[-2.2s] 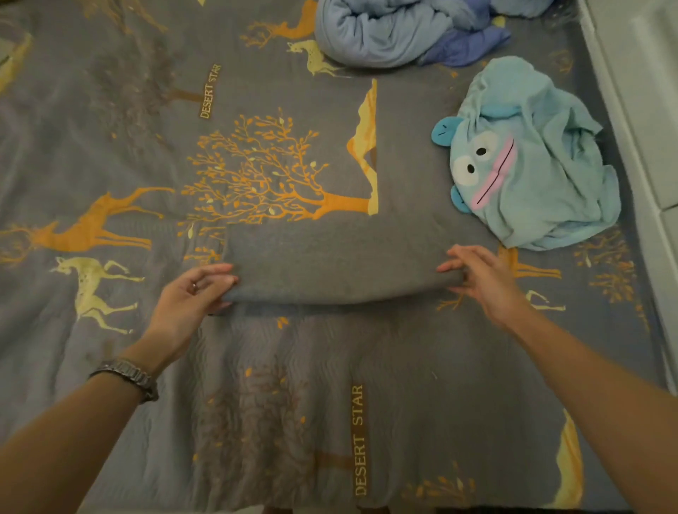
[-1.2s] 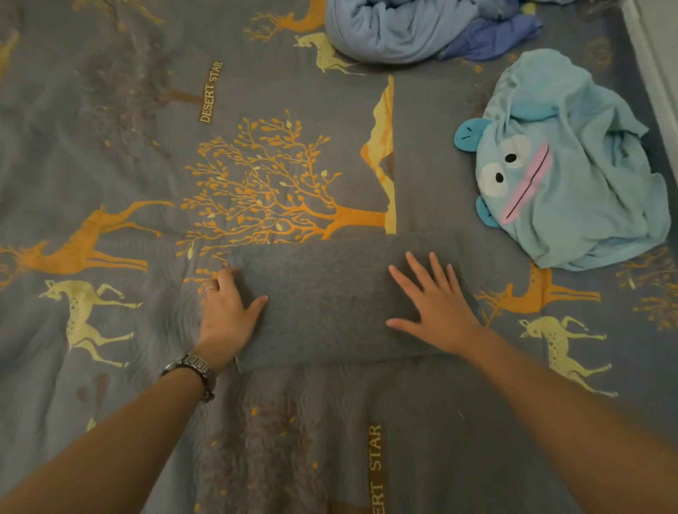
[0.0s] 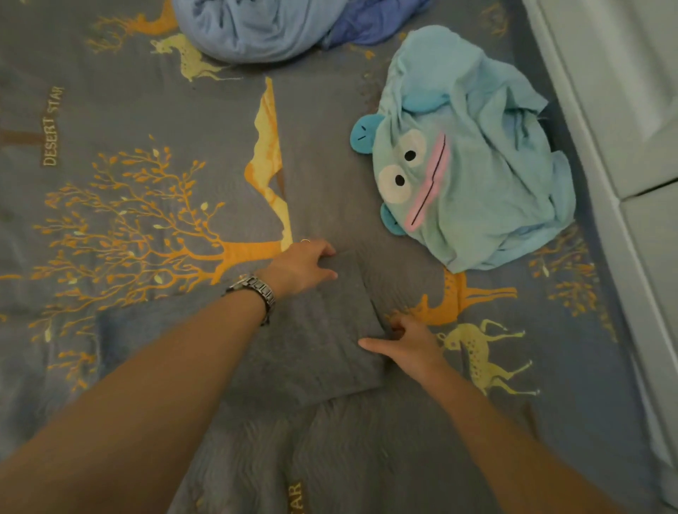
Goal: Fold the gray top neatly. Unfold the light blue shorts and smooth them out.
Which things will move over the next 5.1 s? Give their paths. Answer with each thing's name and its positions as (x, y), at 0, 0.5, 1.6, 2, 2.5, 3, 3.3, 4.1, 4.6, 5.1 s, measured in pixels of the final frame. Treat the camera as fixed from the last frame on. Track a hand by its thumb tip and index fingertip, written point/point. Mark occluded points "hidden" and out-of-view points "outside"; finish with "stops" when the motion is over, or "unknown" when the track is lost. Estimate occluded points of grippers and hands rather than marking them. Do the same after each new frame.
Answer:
gray top: (265, 344) (275, 340) (179, 361) (186, 361) (176, 367) stops
light blue cartoon shorts: (468, 150) (468, 150) (468, 150) (468, 150) (468, 150) (468, 150) (468, 150) (449, 215) (403, 327) (403, 346)
left hand: (336, 274)/(330, 252) (343, 266)/(344, 256) (87, 334)/(92, 328) (95, 335)/(106, 322) (140, 416)/(129, 350) (147, 323)/(140, 331) (286, 268)/(275, 283) (345, 237)/(347, 251) (374, 238)/(343, 229) (379, 270)/(367, 278)
right hand: (358, 342)/(378, 328) (356, 358)/(367, 337) (102, 458)/(101, 435) (69, 478)/(108, 422) (163, 425)/(193, 333) (324, 304)/(329, 279) (456, 267)/(470, 234) (399, 317)/(406, 317) (364, 426)/(356, 411) (419, 251)/(404, 217)

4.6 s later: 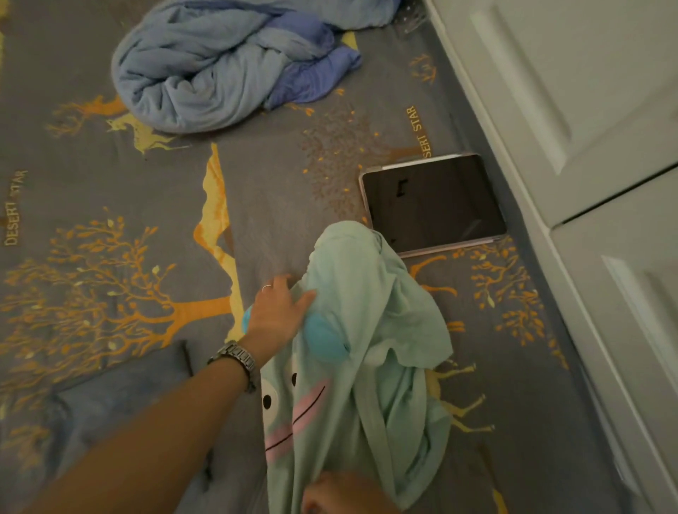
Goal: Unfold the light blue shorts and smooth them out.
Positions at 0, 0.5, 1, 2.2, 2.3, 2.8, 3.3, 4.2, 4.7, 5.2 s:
light blue cartoon shorts: (355, 371) (352, 391) (348, 419) outside hidden hidden hidden hidden hidden hidden
left hand: (314, 288)/(288, 279) (316, 321)/(304, 330) (309, 385)/(286, 378) unknown
right hand: (310, 482)/(307, 465) (344, 304)/(328, 273) (340, 378)/(351, 353) unknown

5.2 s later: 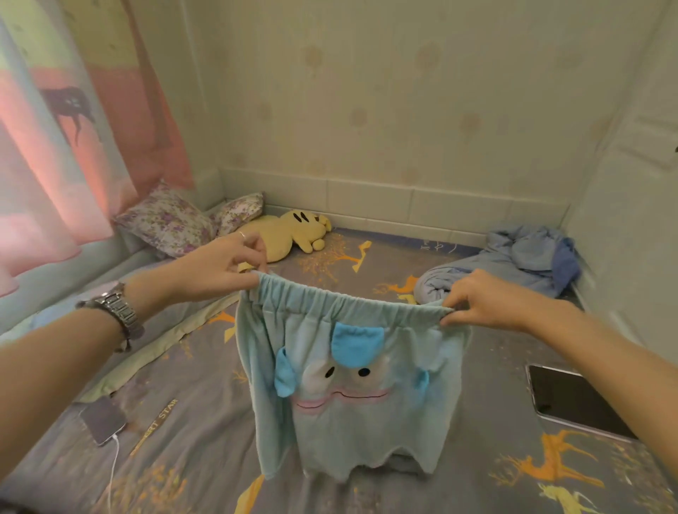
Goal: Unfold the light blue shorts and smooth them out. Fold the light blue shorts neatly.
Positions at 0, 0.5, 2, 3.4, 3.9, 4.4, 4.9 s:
light blue cartoon shorts: (352, 379) (352, 373) (260, 303) (270, 390) (271, 395) (261, 377) (231, 386)
left hand: (264, 274)/(258, 287) (277, 301)/(244, 292) (209, 314)/(207, 305) (318, 450)/(311, 441) (317, 487)/(313, 459) (288, 419)/(285, 414) (198, 425)/(195, 423)
right hand: (434, 322)/(450, 321) (442, 297)/(449, 292) (321, 320)/(316, 315) (344, 368)/(348, 358) (345, 373)/(353, 366) (330, 336)/(334, 323) (237, 343)/(241, 325)

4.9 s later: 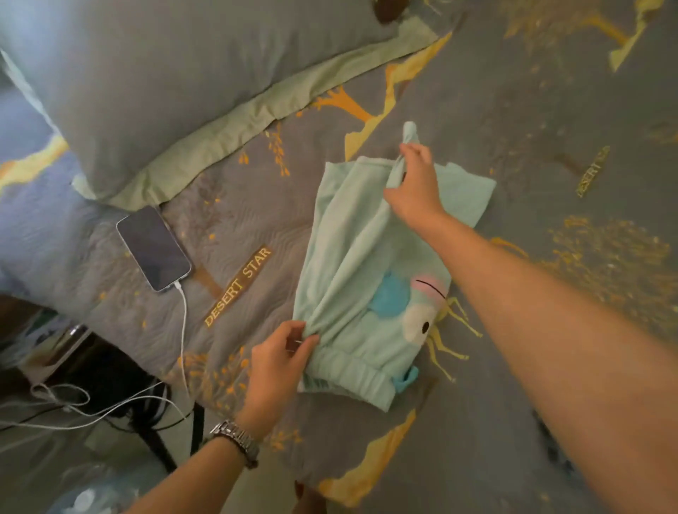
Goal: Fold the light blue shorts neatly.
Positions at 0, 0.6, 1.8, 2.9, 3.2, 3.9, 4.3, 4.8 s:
light blue cartoon shorts: (376, 281) (368, 276) (377, 279) (405, 362) (412, 395) (383, 315) (382, 305) (379, 309)
left hand: (317, 337)/(311, 329) (308, 343)/(298, 345) (291, 389)/(310, 347) (344, 463)/(336, 438) (345, 466)/(337, 460) (331, 264)/(331, 268) (363, 289)/(352, 250) (367, 334)/(359, 288)
right hand: (393, 190)/(403, 148) (328, 217)/(339, 181) (394, 407)/(377, 366) (459, 445)/(462, 426) (472, 458)/(472, 434) (416, 256)/(417, 255) (387, 304)/(396, 257) (383, 322)/(391, 272)

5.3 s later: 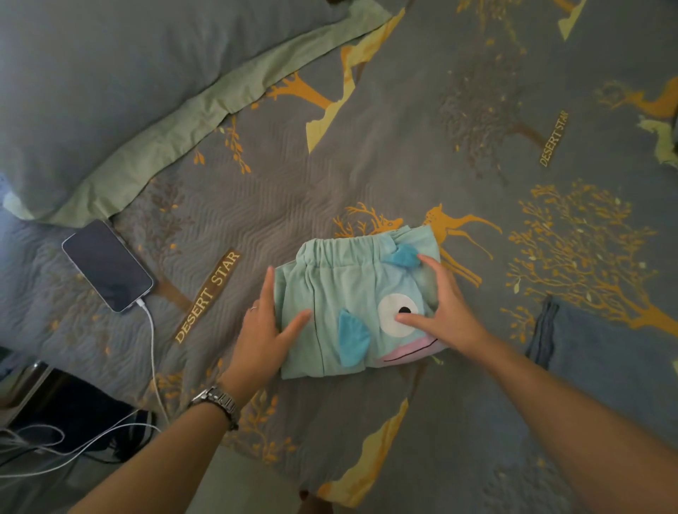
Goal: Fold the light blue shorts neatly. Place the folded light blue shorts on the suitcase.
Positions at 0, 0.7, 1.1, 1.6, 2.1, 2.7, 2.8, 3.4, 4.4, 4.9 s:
light blue cartoon shorts: (357, 304) (378, 307) (562, 339) (635, 402) (614, 396) (623, 398) (624, 399) (669, 413) outside hidden
left hand: (310, 309)/(267, 263) (326, 316)/(328, 267) (498, 327)/(525, 272) (584, 386)/(597, 340) (560, 383)/(565, 345) (584, 389)/(585, 362) (592, 392)/(592, 361) (648, 424)/(642, 360) outside unknown
right hand: (396, 317)/(417, 255) (413, 319)/(422, 260) (604, 374)/(628, 309) (670, 432)/outside (649, 427)/outside (659, 430)/(658, 390) (655, 424)/(658, 384) outside outside unknown

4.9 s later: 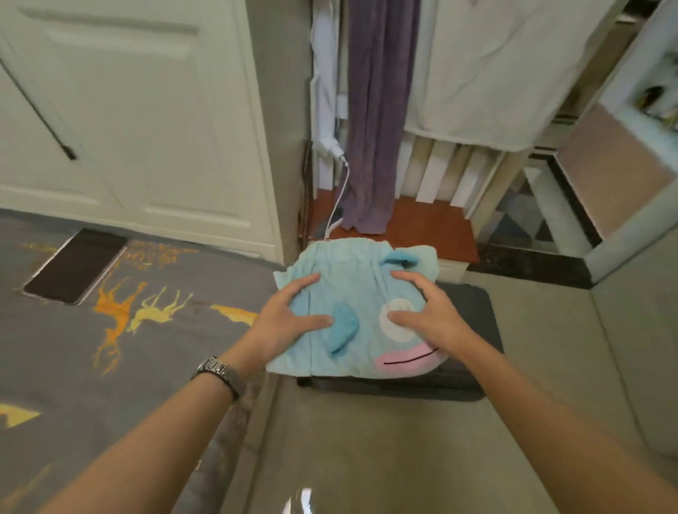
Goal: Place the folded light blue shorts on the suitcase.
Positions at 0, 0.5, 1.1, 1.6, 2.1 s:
light blue cartoon shorts: (357, 309) (482, 270) (460, 221) (450, 203) (444, 209)
left hand: (332, 321)/(323, 276) (466, 272)/(453, 240) (447, 223)/(439, 201) (444, 207)/(427, 194) (445, 214)/(424, 206)
right hand: (389, 314)/(390, 275) (508, 273)/(512, 242) (479, 223)/(480, 203) (463, 202)/(456, 186) (454, 205)/(442, 193)

